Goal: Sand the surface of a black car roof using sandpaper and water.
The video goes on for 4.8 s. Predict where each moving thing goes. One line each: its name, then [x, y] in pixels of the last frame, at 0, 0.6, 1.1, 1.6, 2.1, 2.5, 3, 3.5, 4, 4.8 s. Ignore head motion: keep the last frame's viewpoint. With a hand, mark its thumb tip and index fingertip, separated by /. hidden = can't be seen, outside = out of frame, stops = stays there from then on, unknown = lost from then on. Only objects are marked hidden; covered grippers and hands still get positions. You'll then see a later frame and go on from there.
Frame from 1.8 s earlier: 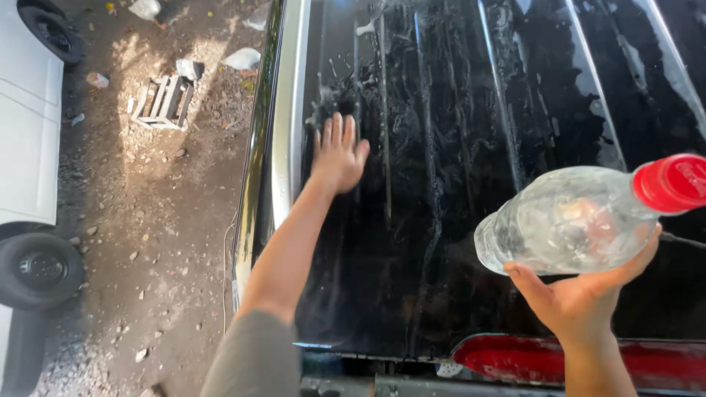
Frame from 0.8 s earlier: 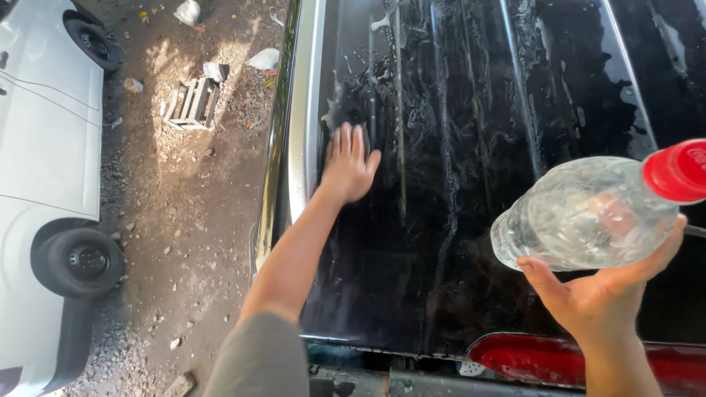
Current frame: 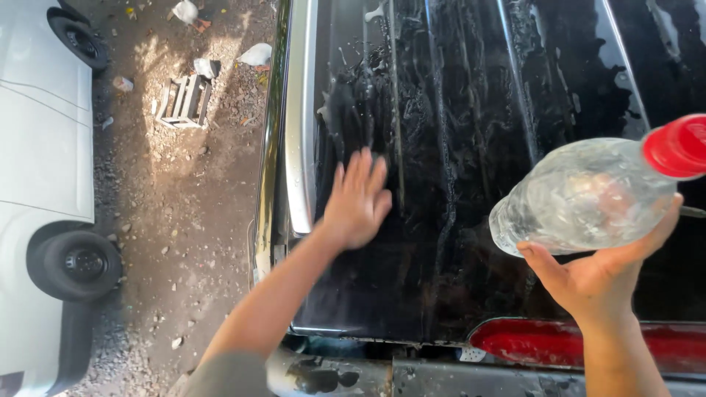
clear plastic bottle with red cap: [590, 196] [605, 195] [578, 205] [581, 224] [600, 218] [596, 208] [612, 199] [615, 211] [600, 216] [472, 327]
dark gray sandpaper piece: hidden hidden hidden hidden hidden [391, 212] [388, 179] hidden hidden hidden
left hand: [389, 198]/[380, 160] [418, 192]/[401, 151] [405, 133]/[388, 102] [397, 91]/[382, 67] [404, 113]/[388, 83] [404, 226]/[400, 188] [407, 206]/[402, 168] [400, 141]/[392, 107] [404, 132]/[384, 105] [423, 239]/[415, 190]
right hand: [524, 244]/[679, 203] [530, 245]/[695, 207] [519, 262]/[675, 217] [515, 268]/[678, 220] [528, 264]/[703, 226] [529, 252]/[695, 211] [531, 251]/outside [531, 261]/outside [533, 269]/outside [540, 336]/[466, 292]

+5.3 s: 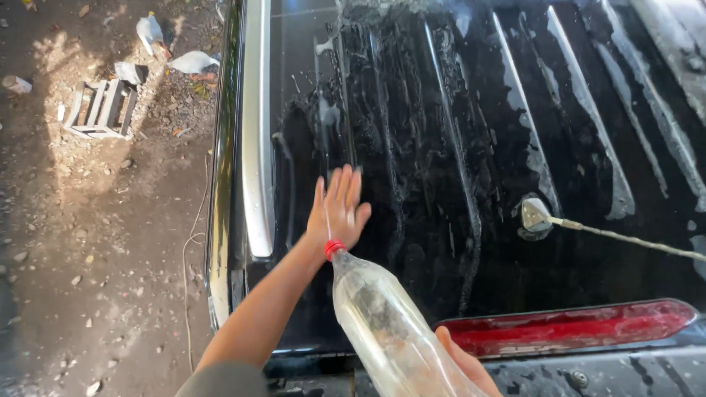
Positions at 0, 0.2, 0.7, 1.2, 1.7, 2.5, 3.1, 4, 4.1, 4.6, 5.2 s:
clear plastic bottle with red cap: [396, 337] [389, 334] [400, 308] [401, 306] [415, 321] [408, 310] [543, 222] [568, 225] [578, 240] [554, 167] [497, 241]
dark gray sandpaper piece: hidden hidden [338, 225] hidden hidden hidden hidden hidden hidden hidden [371, 265]
left hand: [367, 208]/[354, 172] [362, 242]/[356, 205] [358, 247]/[345, 205] [345, 209]/[336, 177] [330, 196]/[319, 170] [359, 243]/[351, 200] [355, 218]/[345, 181] [352, 168]/[337, 142] [359, 232]/[346, 197] [357, 178]/[345, 152] [354, 249]/[358, 251]

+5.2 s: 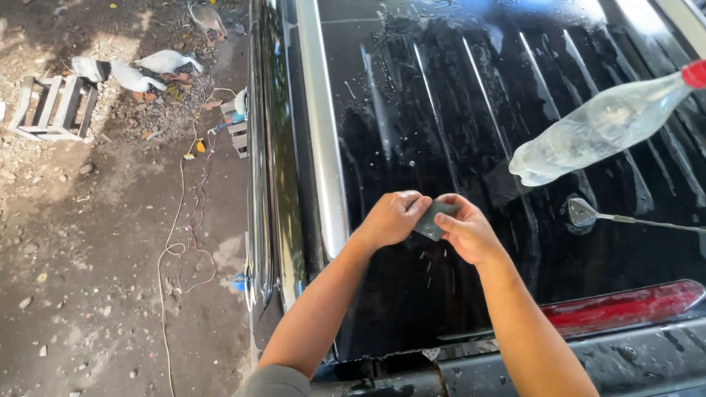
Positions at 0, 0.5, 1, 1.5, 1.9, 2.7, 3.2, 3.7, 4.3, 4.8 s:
dark gray sandpaper piece: [435, 219] [402, 217] hidden hidden hidden hidden hidden hidden hidden hidden
left hand: [428, 203]/[425, 208] [306, 174]/[290, 158] [305, 174]/[290, 155] [309, 165]/[289, 146] [312, 164]/[291, 146] [305, 159]/[287, 141] stops
right hand: [440, 214]/[439, 199] [408, 245]/[406, 219] [343, 131]/[353, 104] [350, 118]/[357, 90] [364, 149]/[366, 118] [379, 118]/[382, 93] [360, 136]/[361, 107] [352, 128]/[351, 98] [333, 101]/[338, 71] [336, 101]/[335, 77]

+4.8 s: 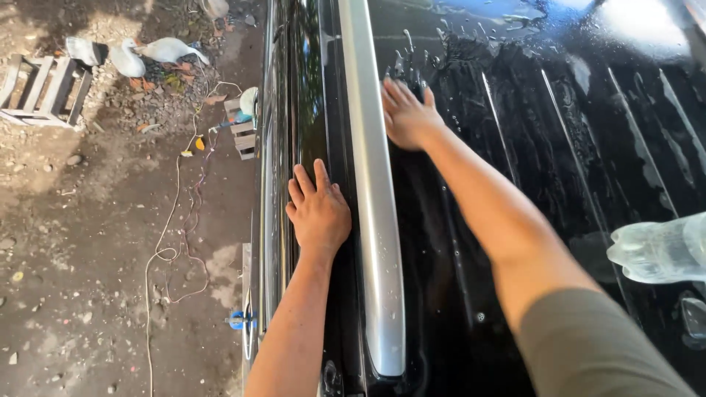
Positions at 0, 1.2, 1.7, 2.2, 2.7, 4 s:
clear plastic bottle with red cap: [666, 250] [666, 250] [666, 250] [666, 250] [666, 250] outside
dark gray sandpaper piece: hidden hidden hidden hidden [430, 283] [449, 338]
left hand: [336, 185]/[315, 160] [326, 187]/[308, 162] [332, 190]/[313, 164] [327, 184]/[308, 160] [317, 185]/[297, 166] [452, 355]/[444, 305]
right hand: [379, 120]/[380, 91] [388, 176]/[387, 146] [389, 130]/[399, 104] [398, 181]/[400, 149] [448, 300]/[428, 278] [655, 300]/[569, 290]

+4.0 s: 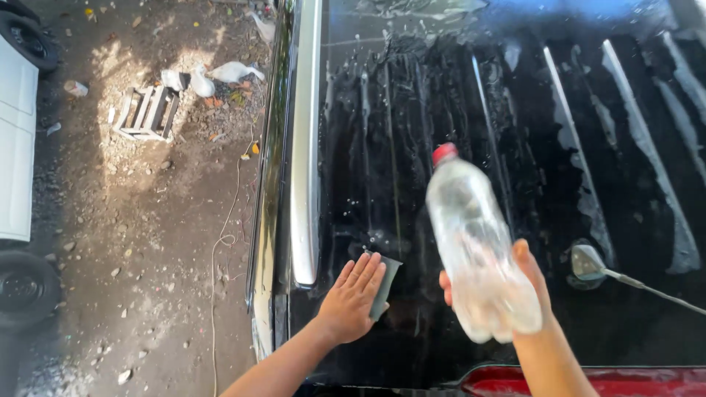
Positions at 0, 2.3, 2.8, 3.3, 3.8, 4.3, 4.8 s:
clear plastic bottle with red cap: [478, 248] hidden hidden [403, 246] [532, 88] [535, 97] [535, 97]
dark gray sandpaper piece: [382, 285] hidden [348, 184] [342, 156] [347, 243] [360, 235] [370, 233]
left hand: [384, 299]/[380, 258] [373, 223]/[352, 192] [365, 203]/[344, 176] [362, 173]/[341, 151] [363, 266]/[349, 231] [374, 259]/[361, 225] [382, 254]/[364, 222]

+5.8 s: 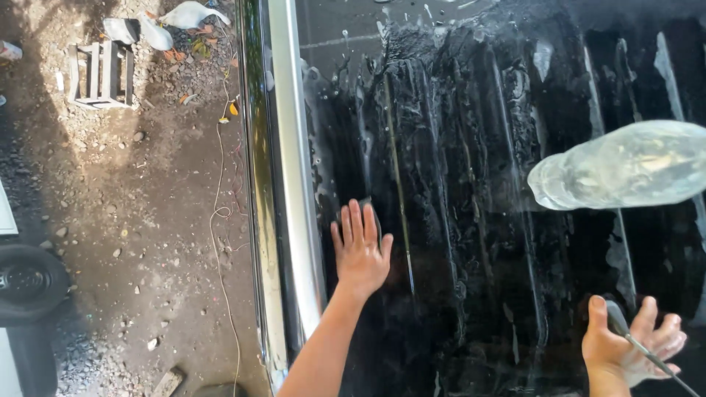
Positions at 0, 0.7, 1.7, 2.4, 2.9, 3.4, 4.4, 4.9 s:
dark gray sandpaper piece: [368, 218] hidden [382, 156] [397, 174] [398, 118] [392, 89] [387, 92] [372, 119]
left hand: [389, 238]/[364, 205] [424, 200]/[405, 163] [404, 172]/[378, 146] [417, 195]/[396, 166] [415, 137]/[395, 109] [408, 106]/[386, 79] [404, 105]/[379, 82] [387, 138]/[365, 112]
right hand: [591, 304]/[640, 310] [588, 304]/[636, 307] [585, 311]/[638, 309] [600, 302]/[645, 306] [590, 303]/[638, 307] [592, 303]/[644, 308] [606, 305]/[660, 311] [609, 300]/[663, 302]

